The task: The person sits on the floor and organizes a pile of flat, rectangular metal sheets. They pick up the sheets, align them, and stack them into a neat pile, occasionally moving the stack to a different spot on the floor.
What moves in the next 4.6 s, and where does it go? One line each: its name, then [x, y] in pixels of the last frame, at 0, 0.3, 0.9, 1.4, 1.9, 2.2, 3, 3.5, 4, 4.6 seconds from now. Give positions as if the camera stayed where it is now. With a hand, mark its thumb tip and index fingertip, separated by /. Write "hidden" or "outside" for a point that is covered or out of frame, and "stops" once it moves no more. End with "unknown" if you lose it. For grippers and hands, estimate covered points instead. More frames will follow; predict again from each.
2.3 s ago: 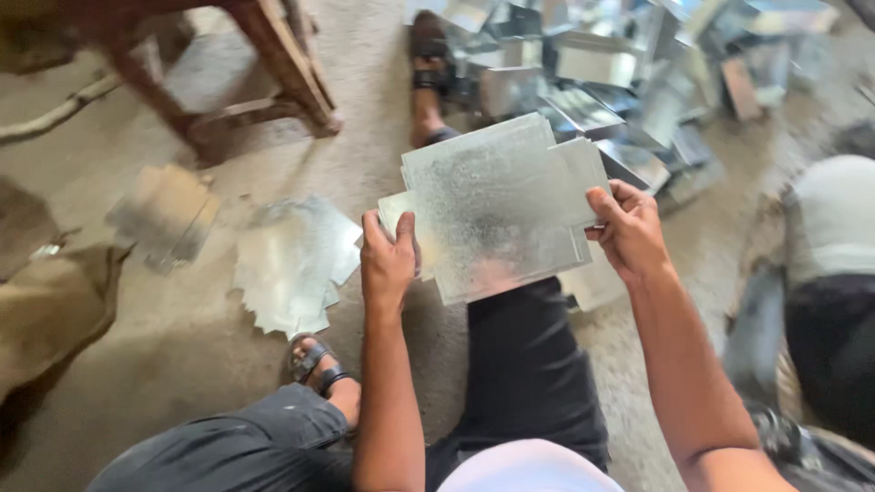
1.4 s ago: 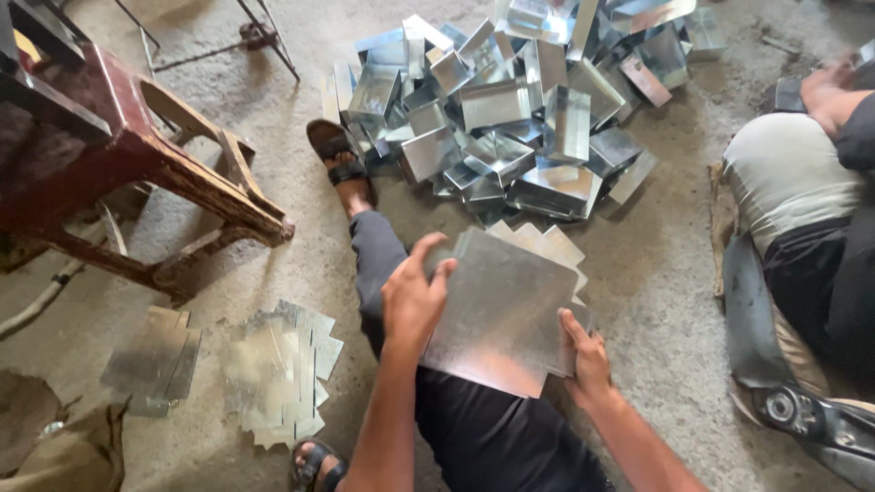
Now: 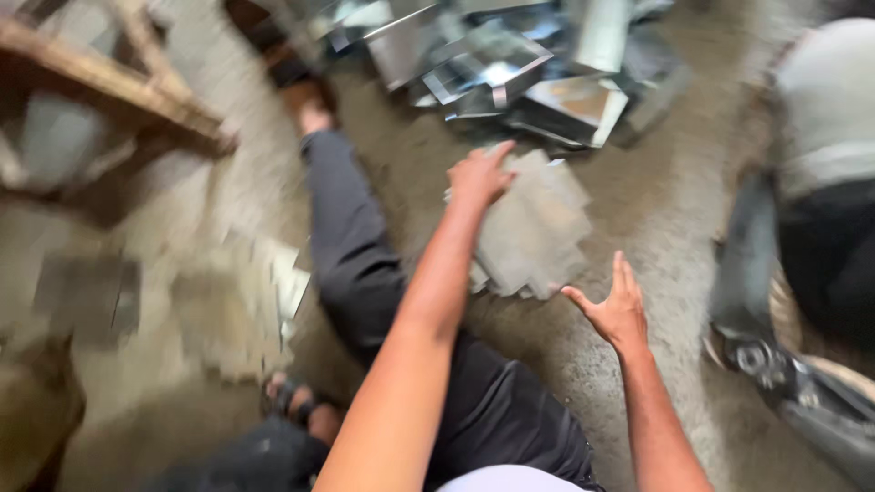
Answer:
stack of notched metal sheets: [89, 298] [89, 298] [89, 298] [89, 298] [89, 298] [89, 298] [93, 269] [96, 248] [260, 239] [294, 227]
bunch of notched metal sheets: hidden hidden hidden hidden hidden hidden hidden [44, 288] [99, 256] [94, 261]
left hand: [517, 176]/[510, 142] [536, 146]/[547, 124] [213, 279]/[174, 277] [201, 306]/[166, 314] [154, 299]/[128, 302] [138, 283]/[78, 281] [41, 291]/[26, 280] [111, 263]/[107, 255] [110, 256]/[62, 254] [86, 268]/[8, 267]
right hand: [569, 293]/[623, 260] [543, 292]/[600, 233] [442, 241]/[449, 202] [254, 300]/[253, 285] [261, 318]/[242, 297] [244, 306]/[231, 291] [241, 289]/[231, 277] [251, 260]/[257, 253] [279, 209]/[278, 203] [317, 205]/[318, 208]

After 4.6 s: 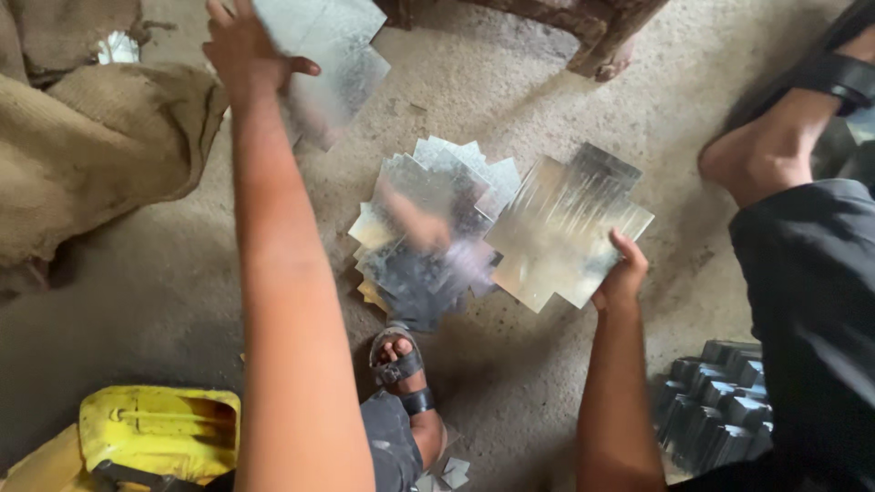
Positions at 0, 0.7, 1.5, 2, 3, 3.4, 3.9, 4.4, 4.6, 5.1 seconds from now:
stack of notched metal sheets: [569, 230] [583, 270] [581, 284] [606, 297] [606, 291] [601, 288] [598, 288] [596, 291] [591, 287] [585, 279]
bunch of notched metal sheets: [321, 61] [524, 241] hidden hidden hidden hidden hidden hidden hidden hidden
bunch of notched metal sheets: hidden hidden hidden [438, 191] [438, 191] [438, 191] [439, 192] [435, 199] [447, 199] [530, 244]
left hand: [314, 69]/outside [504, 213]/[485, 199] [568, 274]/[563, 264] [414, 225]/[369, 197] [411, 193]/[357, 161] [424, 170]/[372, 155] [400, 153]/[359, 147] [406, 146]/[368, 157] [440, 165]/[400, 146] [534, 256]/[526, 249]
right hand: [618, 233]/[602, 227] [605, 267]/[624, 246] [611, 266]/[592, 270] [623, 300]/[626, 283] [617, 298]/[620, 282] [614, 299]/[613, 283] [610, 292]/[612, 282] [608, 294]/[608, 282] [605, 294]/[607, 281] [605, 290]/[604, 270]

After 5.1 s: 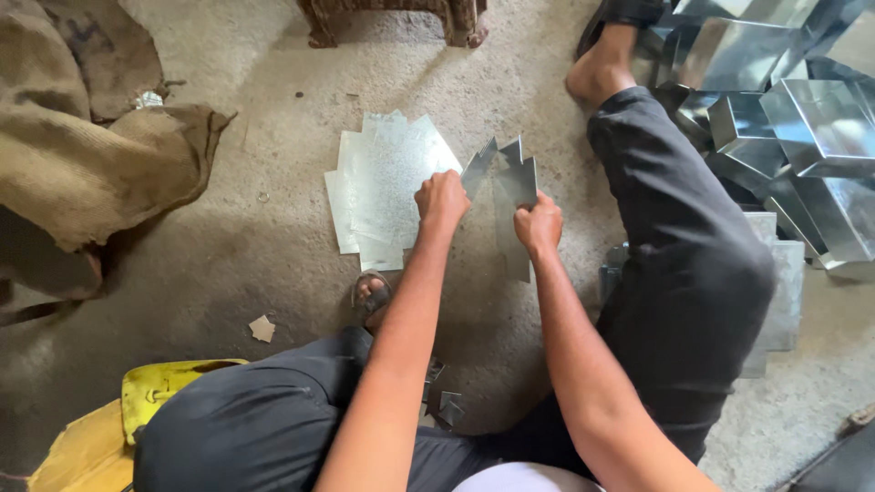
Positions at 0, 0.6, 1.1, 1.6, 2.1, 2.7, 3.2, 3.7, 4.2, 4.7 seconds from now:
stack of notched metal sheets: [514, 208] [510, 212] [510, 209] [510, 212] [514, 215] [511, 221] [509, 225] [504, 219] [504, 211] [500, 208]
bunch of notched metal sheets: [474, 198] [493, 206] hidden hidden hidden hidden hidden hidden hidden hidden
left hand: [462, 193]/[456, 189] [506, 190]/[491, 200] [482, 151]/[472, 145] [477, 148]/[478, 141] [492, 141]/[503, 143] [496, 141]/[497, 138] [455, 179]/[456, 183] [479, 264]/[496, 276] [482, 245]/[508, 259] [492, 191]/[457, 173]
right hand: [526, 208]/[523, 194] [520, 190]/[519, 197] [516, 211]/[526, 206] [517, 218]/[523, 218] [518, 217]/[527, 218] [509, 218]/[520, 202] [506, 219]/[513, 208] [496, 212]/[510, 201] [507, 212]/[508, 207] [499, 211]/[506, 203]

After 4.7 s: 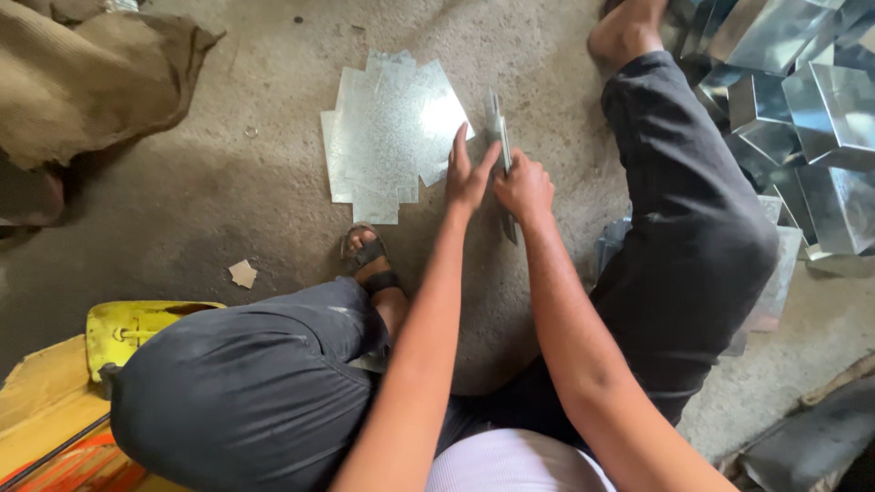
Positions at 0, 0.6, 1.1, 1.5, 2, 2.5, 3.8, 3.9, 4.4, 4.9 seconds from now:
stack of notched metal sheets: [502, 167] [511, 164] [503, 165] [498, 163] [499, 163] [499, 161] [512, 148] stops
left hand: [496, 148]/[462, 125] [515, 143]/[502, 108] [508, 142]/[493, 111] [504, 140]/[486, 106] [501, 140]/[481, 107] [501, 139]/[479, 106] [492, 120]/[484, 93] [491, 119]/[481, 98] [377, 103]/[335, 82] [375, 97]/[338, 80]
right hand: [501, 170]/[509, 163] [513, 174]/[509, 167] [507, 178]/[504, 157] [508, 172]/[506, 155] [510, 171]/[511, 149] [510, 171]/[514, 147] [493, 171]/[538, 129] [504, 165]/[532, 129] [514, 149]/[523, 144] [512, 148]/[519, 143]

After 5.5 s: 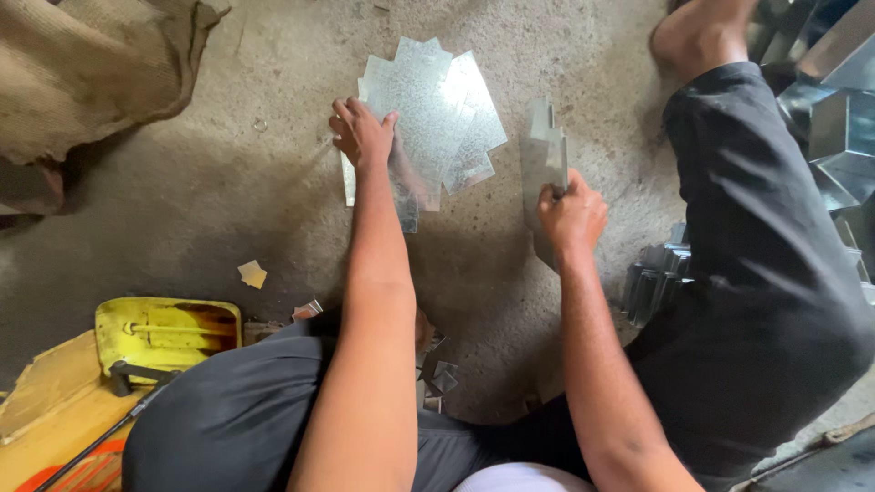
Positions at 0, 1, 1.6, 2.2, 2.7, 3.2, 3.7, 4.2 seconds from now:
few notched metal sheets: [416, 120] [483, 165] hidden hidden hidden hidden hidden hidden
notched metal sheet: hidden hidden hidden [409, 139] [431, 136] [463, 153] [460, 156] [495, 187]
left hand: [396, 118]/[354, 106] [465, 167]/[453, 148] [521, 166]/[522, 164] [387, 113]/[349, 102] [433, 136]/[386, 115] [444, 162]/[396, 149] [431, 176]/[399, 172] [497, 197]/[487, 209]

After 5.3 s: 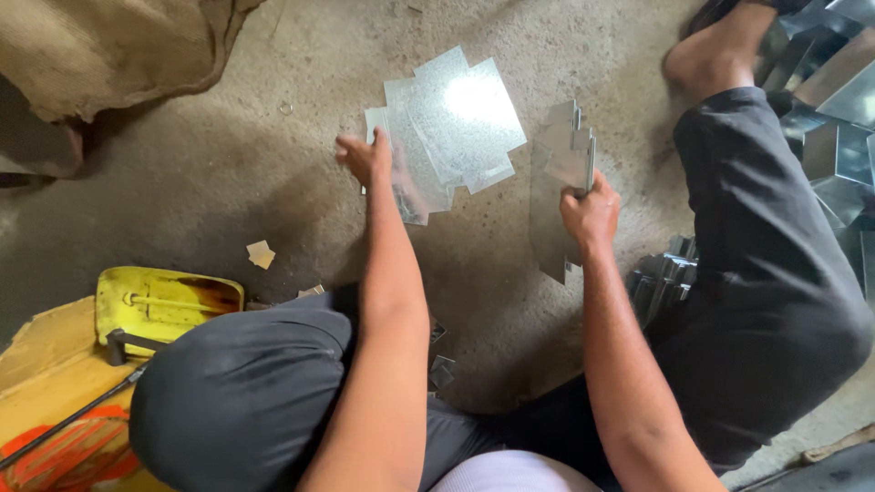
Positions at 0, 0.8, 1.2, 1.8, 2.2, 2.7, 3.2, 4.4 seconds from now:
stack of notched metal sheets: [563, 189] [564, 184] [561, 187] [557, 187] [559, 185] [558, 187] [554, 187] [532, 192]
few notched metal sheets: [458, 120] [458, 120] [464, 118] [476, 102] [496, 98] [528, 191] [537, 197] hidden
left hand: [379, 130]/[343, 138] [413, 134]/[379, 141] [413, 118]/[393, 134] [438, 96]/[413, 111] [472, 105]/[446, 83] [515, 178]/[502, 157] [527, 178]/[511, 169] [548, 163]/[529, 114]
right hand: [572, 185]/[578, 170] [572, 187]/[576, 174] [572, 186]/[572, 174] [566, 189]/[569, 179] [566, 186]/[570, 175] [563, 179]/[572, 177] [557, 173]/[568, 179] [577, 180]/[553, 207]

